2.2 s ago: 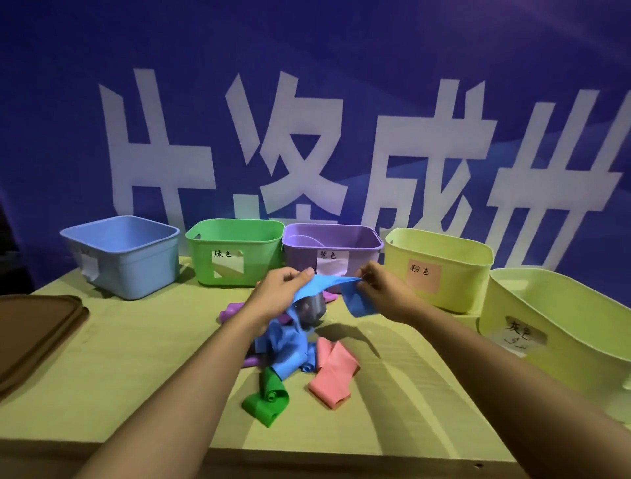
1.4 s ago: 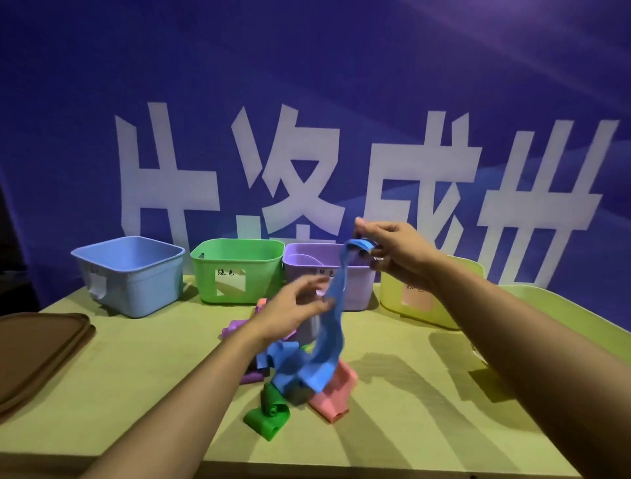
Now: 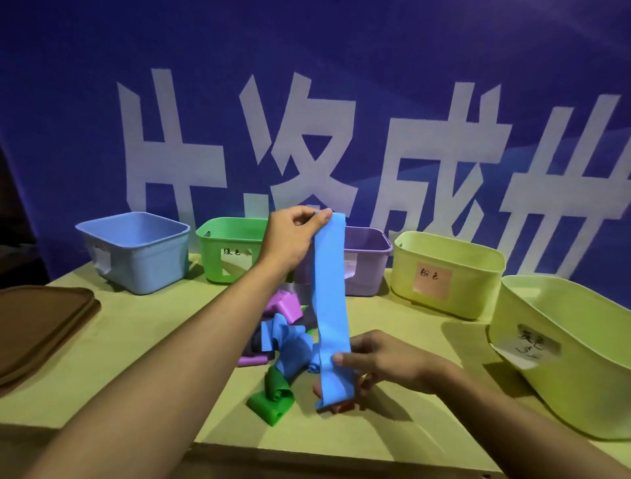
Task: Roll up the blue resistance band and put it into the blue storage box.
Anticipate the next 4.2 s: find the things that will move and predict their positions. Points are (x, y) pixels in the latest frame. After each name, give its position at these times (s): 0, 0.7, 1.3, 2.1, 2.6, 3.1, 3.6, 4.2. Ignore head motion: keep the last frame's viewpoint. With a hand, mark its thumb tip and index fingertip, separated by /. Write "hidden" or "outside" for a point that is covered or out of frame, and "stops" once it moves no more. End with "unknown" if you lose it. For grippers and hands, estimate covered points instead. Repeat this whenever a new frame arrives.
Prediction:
blue resistance band: (331, 308) (326, 314) (336, 330) (333, 347) stops
left hand: (328, 210)/(326, 217) (309, 216)/(309, 214) (330, 241)/(330, 240) (327, 277)/(329, 271) (327, 280)/(330, 273) (329, 282)/(330, 274) (328, 281)/(329, 274) (331, 275)/(331, 275)
right hand: (331, 358)/(329, 365) (332, 381)/(334, 384) (337, 384)/(376, 381) (336, 272)/(332, 282) (336, 275)/(333, 280) (340, 274)/(339, 273) (339, 275)/(337, 270) (335, 278)/(334, 274)

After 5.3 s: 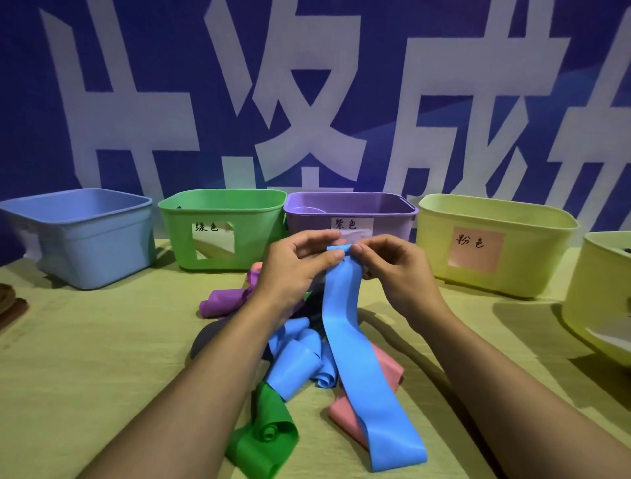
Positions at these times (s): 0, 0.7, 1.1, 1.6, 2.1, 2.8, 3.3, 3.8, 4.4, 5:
blue resistance band: (353, 354) (354, 356) (357, 355) (357, 349) (355, 347) (357, 329) (355, 326) (355, 326) (357, 322) (352, 308)
left hand: (342, 256)/(339, 238) (342, 251)/(342, 249) (341, 258)/(342, 247) (345, 243)/(345, 258) (344, 254)/(344, 250) (348, 271)/(347, 255) (344, 262)/(342, 250) (337, 247)/(341, 249) (342, 254)/(341, 249) (336, 242)/(342, 253)
right hand: (356, 249)/(352, 249) (362, 238)/(351, 260) (354, 249)/(351, 254) (350, 257)/(348, 248) (363, 237)/(352, 262) (362, 239)/(355, 254) (354, 252)/(352, 248) (352, 255)/(350, 246) (355, 249)/(348, 260) (354, 253)/(347, 241)

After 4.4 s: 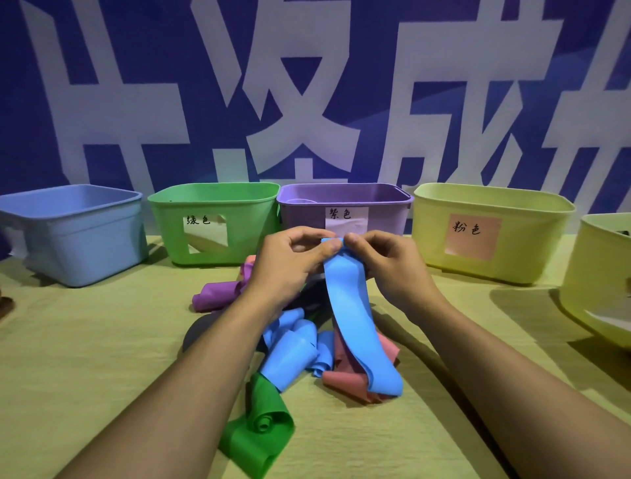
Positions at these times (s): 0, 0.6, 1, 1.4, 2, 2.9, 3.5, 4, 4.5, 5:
blue resistance band: (353, 311) (348, 297) (348, 295) (353, 293) (352, 289) (351, 278) (341, 273) (343, 259) stops
left hand: (337, 242)/(335, 237) (330, 230)/(336, 242) (335, 241)/(337, 244) (339, 250)/(337, 240) (333, 232)/(339, 250) (340, 248)/(337, 235) (339, 224)/(339, 247) (339, 243)/(337, 236) (340, 246)/(335, 230) (336, 225)/(336, 245)
right hand: (349, 237)/(343, 248) (348, 241)/(341, 229) (356, 225)/(344, 240) (352, 231)/(346, 250) (347, 239)/(343, 240) (352, 231)/(347, 239) (346, 238)/(344, 232) (355, 224)/(344, 245) (350, 236)/(343, 237) (345, 242)/(339, 228)

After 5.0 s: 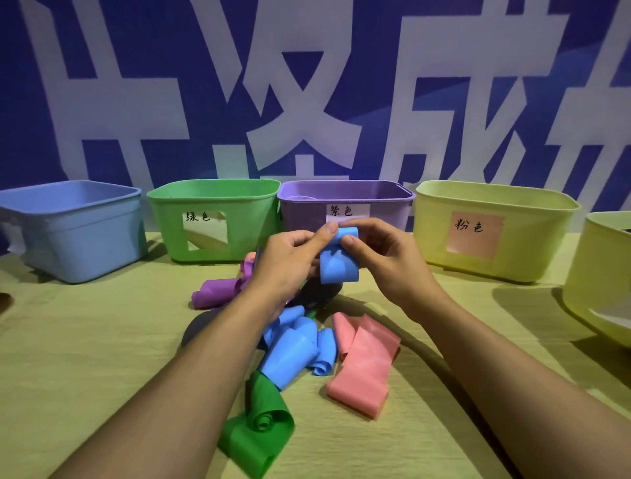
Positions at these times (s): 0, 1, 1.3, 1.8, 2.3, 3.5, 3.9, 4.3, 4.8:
blue resistance band: (339, 256) (341, 249) (336, 248) (337, 244) (335, 245) (325, 218) (306, 210) (180, 175) (115, 186)
left hand: (337, 222)/(337, 242) (340, 248)/(335, 233) (331, 221)/(340, 240) (333, 233)/(337, 243) (340, 253)/(334, 238) (325, 216)/(329, 218) (298, 209)/(301, 214) (185, 165)/(178, 171) (118, 178)/(112, 194)
right hand: (346, 239)/(340, 225) (351, 230)/(346, 240) (345, 239)/(342, 235) (345, 238)/(342, 232) (348, 232)/(342, 244) (338, 226)/(331, 217) (312, 257)/(320, 222) (283, 272)/(289, 238) (283, 279)/(287, 245)

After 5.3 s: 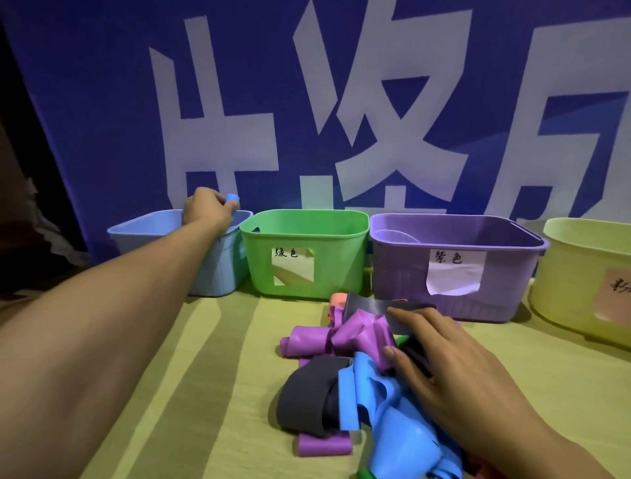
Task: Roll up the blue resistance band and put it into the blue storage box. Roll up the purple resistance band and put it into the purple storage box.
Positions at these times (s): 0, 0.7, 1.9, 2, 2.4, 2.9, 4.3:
purple resistance band: (364, 335) (364, 335) (412, 296) (409, 292) (416, 291) (431, 265) (437, 319)
left hand: (234, 202)/(231, 215) (265, 182)/(270, 204) (427, 290)/(418, 276) (418, 277)/(420, 270) (400, 252)/(415, 257) (372, 251)/(392, 249) (446, 280)/(447, 278)
right hand: (389, 345)/(386, 312) (410, 333)/(408, 307) (414, 344)/(420, 284) (424, 334)/(433, 279) (448, 323)/(440, 322) (509, 287)/(497, 257) (466, 314)/(449, 315)

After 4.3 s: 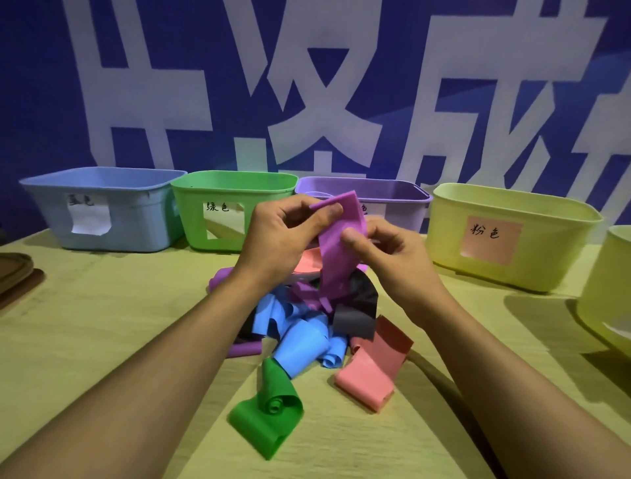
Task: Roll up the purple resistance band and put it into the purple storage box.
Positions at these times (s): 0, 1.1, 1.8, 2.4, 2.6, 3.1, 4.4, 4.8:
purple resistance band: (337, 252) (322, 248) (333, 253) (337, 232) (341, 242) (346, 313) (342, 329) (343, 330)
left hand: (334, 212)/(336, 212) (321, 147)/(320, 138) (329, 183)/(326, 171) (343, 160)/(342, 150) (346, 145)/(345, 135) (347, 198)/(346, 193) (351, 229)/(349, 218) (348, 219)/(347, 222)
right hand: (346, 236)/(340, 243) (310, 344)/(323, 331) (352, 231)/(360, 264) (314, 308)/(321, 304) (334, 350)/(322, 335) (341, 392)/(358, 398) (364, 221)/(355, 222) (360, 226)/(353, 224)

